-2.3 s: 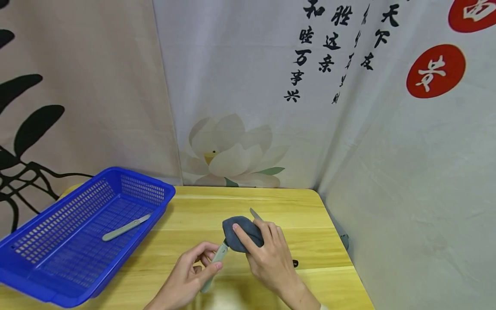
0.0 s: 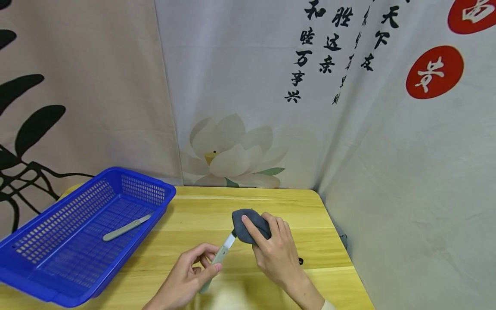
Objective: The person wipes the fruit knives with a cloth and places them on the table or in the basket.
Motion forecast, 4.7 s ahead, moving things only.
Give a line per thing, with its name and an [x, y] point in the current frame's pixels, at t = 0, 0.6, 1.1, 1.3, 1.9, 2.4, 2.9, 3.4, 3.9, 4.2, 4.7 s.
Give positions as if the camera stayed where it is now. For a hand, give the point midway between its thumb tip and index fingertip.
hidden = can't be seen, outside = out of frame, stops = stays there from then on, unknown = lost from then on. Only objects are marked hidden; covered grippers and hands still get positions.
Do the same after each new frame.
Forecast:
dark gray cloth: [250, 226] [237, 246] [239, 242] [245, 235] [265, 224] [236, 250] [247, 236] [264, 225] [237, 251] [243, 245] [259, 230]
right hand: [245, 227] [232, 245] [234, 242] [239, 235] [257, 226] [231, 250] [240, 235] [256, 228] [233, 250] [238, 244] [254, 230]

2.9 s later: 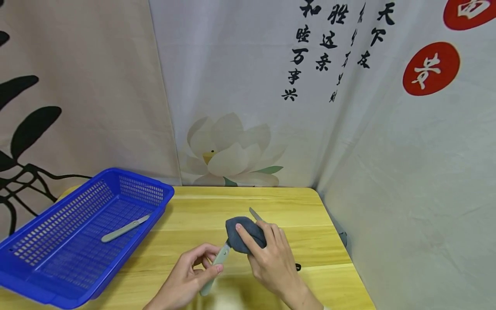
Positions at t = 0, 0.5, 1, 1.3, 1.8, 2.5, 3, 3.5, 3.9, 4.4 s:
dark gray cloth: [245, 235] [262, 225] [235, 251] [240, 244] [257, 229] [249, 235] [236, 240] [255, 233] [255, 232] [236, 241]
fruit knife with pale green handle: [222, 256] [221, 258] [220, 255] [222, 257] [223, 258] [216, 240] stops
left hand: [221, 259] [220, 260] [221, 257] [222, 259] [222, 264] [210, 240] stops
right hand: [238, 234] [254, 227] [230, 250] [236, 243] [252, 229] [243, 237] [231, 243] [250, 235] [249, 236] [230, 245]

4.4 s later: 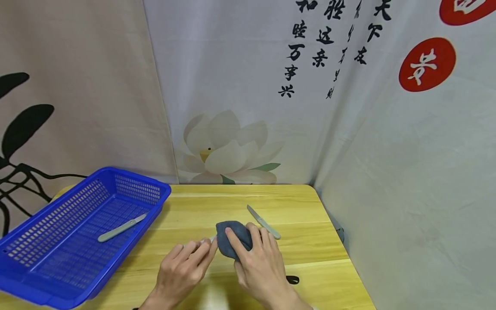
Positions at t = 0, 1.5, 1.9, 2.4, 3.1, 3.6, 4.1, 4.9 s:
dark gray cloth: [233, 239] [235, 236] [232, 236] [239, 231] [260, 223] [232, 235] [239, 235] [266, 233]
fruit knife with pale green handle: [212, 239] [211, 238] [210, 240] [210, 241] [210, 237] [209, 238] [211, 238] [155, 208]
left hand: [208, 242] [206, 240] [206, 242] [203, 241] [202, 240] [203, 240] [205, 239] [143, 208]
right hand: [227, 243] [228, 240] [226, 239] [233, 233] [252, 226] [225, 238] [234, 238] [260, 235]

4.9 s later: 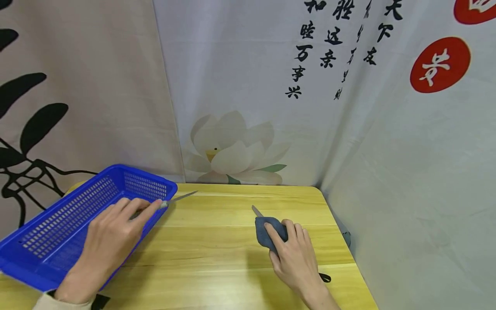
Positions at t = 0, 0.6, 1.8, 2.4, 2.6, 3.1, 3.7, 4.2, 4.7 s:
dark gray cloth: [270, 233] [294, 239] [317, 249] [320, 253] [320, 253] [320, 254] [317, 255] [299, 247] [259, 240]
fruit knife with pale green handle: [161, 205] [120, 197] [116, 212] stops
fruit knife with pale green handle: [258, 213] [258, 213] [258, 213] [258, 213] [258, 213] [279, 210] [284, 215] [274, 208] [240, 222]
left hand: [150, 205] [114, 201] [226, 205] [260, 225] [264, 227] [265, 226] [257, 230] [251, 228] [240, 242]
right hand: [264, 236] [285, 239] [308, 248] [311, 251] [311, 252] [311, 253] [309, 253] [290, 245] [252, 240]

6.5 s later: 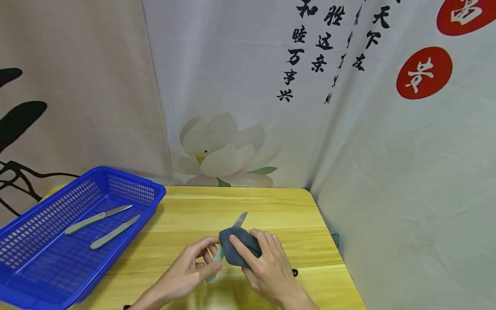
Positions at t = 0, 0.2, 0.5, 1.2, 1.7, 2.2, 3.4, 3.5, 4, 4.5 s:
dark gray cloth: [239, 246] [241, 244] [245, 236] [263, 221] [236, 246] [238, 245] [251, 232] [244, 238] [236, 246] [249, 231]
right hand: [232, 246] [234, 243] [237, 236] [256, 223] [230, 245] [231, 244] [244, 232] [237, 238] [229, 245] [242, 231]

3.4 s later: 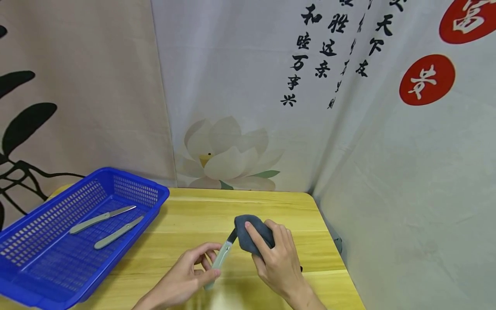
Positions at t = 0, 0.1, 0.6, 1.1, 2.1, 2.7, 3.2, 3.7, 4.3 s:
dark gray cloth: [253, 234] [247, 239] [239, 247] [252, 233] [240, 250] [246, 242] [258, 228] [249, 239] [238, 252]
right hand: [247, 234] [239, 240] [232, 247] [244, 233] [233, 248] [238, 242] [252, 229] [242, 239] [231, 252]

